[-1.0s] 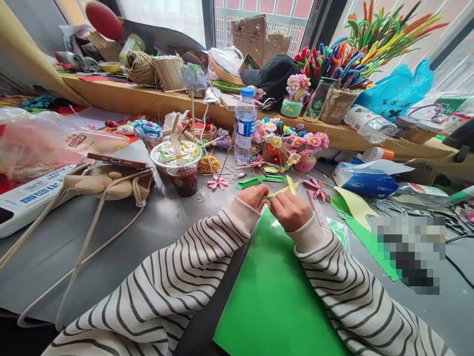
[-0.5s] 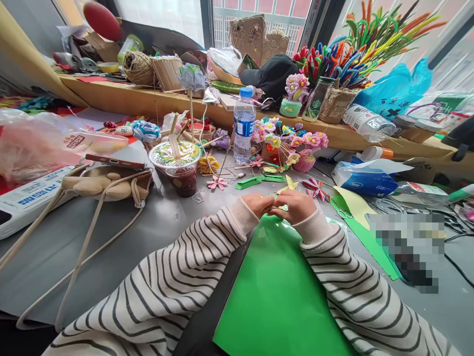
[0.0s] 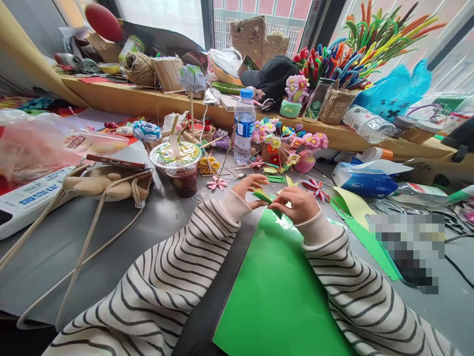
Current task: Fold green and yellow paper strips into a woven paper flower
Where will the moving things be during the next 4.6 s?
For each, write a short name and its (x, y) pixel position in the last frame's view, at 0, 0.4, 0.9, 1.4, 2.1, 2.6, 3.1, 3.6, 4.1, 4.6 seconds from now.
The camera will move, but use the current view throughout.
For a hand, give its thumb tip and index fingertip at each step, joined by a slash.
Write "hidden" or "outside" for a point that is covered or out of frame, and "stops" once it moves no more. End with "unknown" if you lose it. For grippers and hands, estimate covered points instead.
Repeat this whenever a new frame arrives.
green and yellow folded paper flower: (265, 199) (267, 196) (267, 199) (265, 201) (265, 203) (260, 188) (260, 190) (266, 198) stops
left hand: (270, 205)/(269, 184) (271, 195)/(271, 195) (267, 193)/(268, 196) (266, 194)/(268, 198) (265, 196)/(271, 197) (272, 193)/(272, 188) (270, 193)/(266, 191) stops
right hand: (269, 204)/(275, 206) (267, 200)/(273, 203) (269, 200)/(270, 206) (271, 199)/(269, 209) (269, 203)/(259, 212) (267, 198)/(272, 199) (267, 200)/(268, 200) stops

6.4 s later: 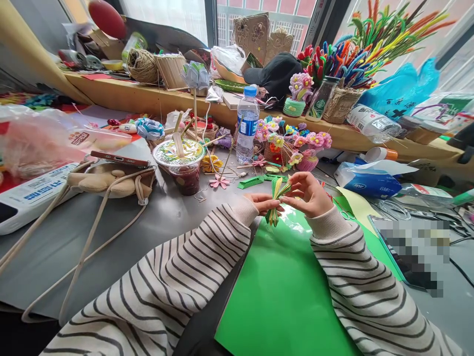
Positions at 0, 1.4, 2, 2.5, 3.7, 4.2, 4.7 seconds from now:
green and yellow folded paper flower: (275, 201) (272, 194) (273, 199) (261, 191) (268, 194) (271, 193) (274, 193)
left hand: (281, 203)/(284, 204) (280, 197)/(277, 193) (279, 206)/(277, 191) (270, 186)/(269, 187) (279, 199)/(276, 200) (271, 207)/(273, 201) (268, 197)/(272, 192)
right hand: (283, 200)/(291, 183) (282, 196)/(279, 196) (292, 200)/(286, 193) (274, 201)/(274, 196) (275, 201)/(271, 193) (277, 198)/(275, 195) (278, 197)/(277, 197)

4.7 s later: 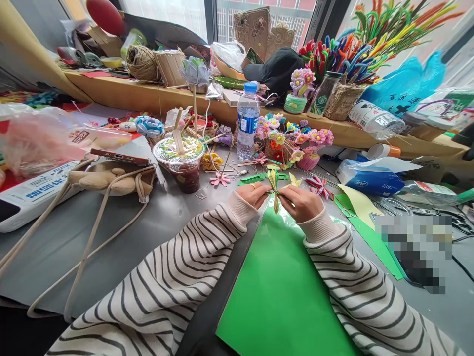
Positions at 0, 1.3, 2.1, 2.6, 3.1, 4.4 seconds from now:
green and yellow folded paper flower: (274, 191) (274, 191) (267, 194) (273, 209) (273, 205) (267, 202)
left hand: (268, 195)/(272, 189) (272, 199)/(267, 174) (274, 200)/(270, 197) unknown

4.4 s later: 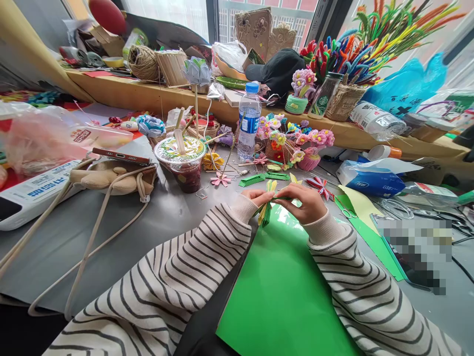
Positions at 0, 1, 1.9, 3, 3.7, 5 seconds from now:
green and yellow folded paper flower: (267, 202) (268, 210) (267, 195) (261, 188) (263, 191) (267, 194)
left hand: (278, 193)/(273, 204) (277, 206)/(265, 196) (269, 189)/(265, 190) (270, 187)/(267, 184) (276, 198)/(273, 192) (278, 203)/(279, 192)
right hand: (276, 201)/(276, 200) (271, 213)/(278, 205) (278, 197)/(282, 199) (278, 195)/(274, 190) (281, 194)/(276, 193) (285, 196)/(282, 193)

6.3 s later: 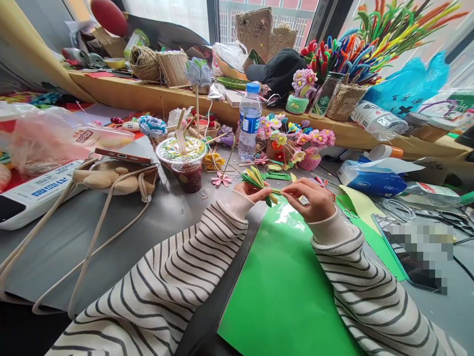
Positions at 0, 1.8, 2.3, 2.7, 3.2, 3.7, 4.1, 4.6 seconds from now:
right hand: (286, 194)/(283, 194) (278, 194)/(281, 196) (281, 193)/(283, 196) (280, 193)/(283, 196) (281, 198)/(278, 190) (276, 201)/(273, 194) (277, 200)/(273, 196) (274, 204)/(270, 197)

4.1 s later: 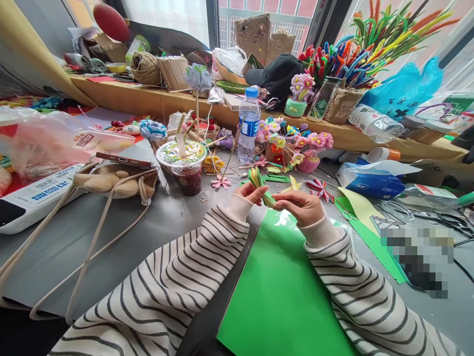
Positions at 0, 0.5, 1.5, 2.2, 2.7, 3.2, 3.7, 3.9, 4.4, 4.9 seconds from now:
left hand: (269, 187)/(261, 194) (267, 186)/(256, 197) (267, 185)/(269, 187) (267, 186)/(268, 181) (266, 183)/(264, 181) (265, 182)/(260, 185) (269, 191)/(268, 191) stops
right hand: (277, 203)/(273, 199) (274, 207)/(270, 199) (276, 206)/(272, 199) (276, 209)/(268, 187) (276, 208)/(272, 188) (276, 203)/(274, 193) (278, 203)/(276, 194) (277, 204)/(275, 194) (282, 201)/(279, 194) (281, 199)/(277, 199)

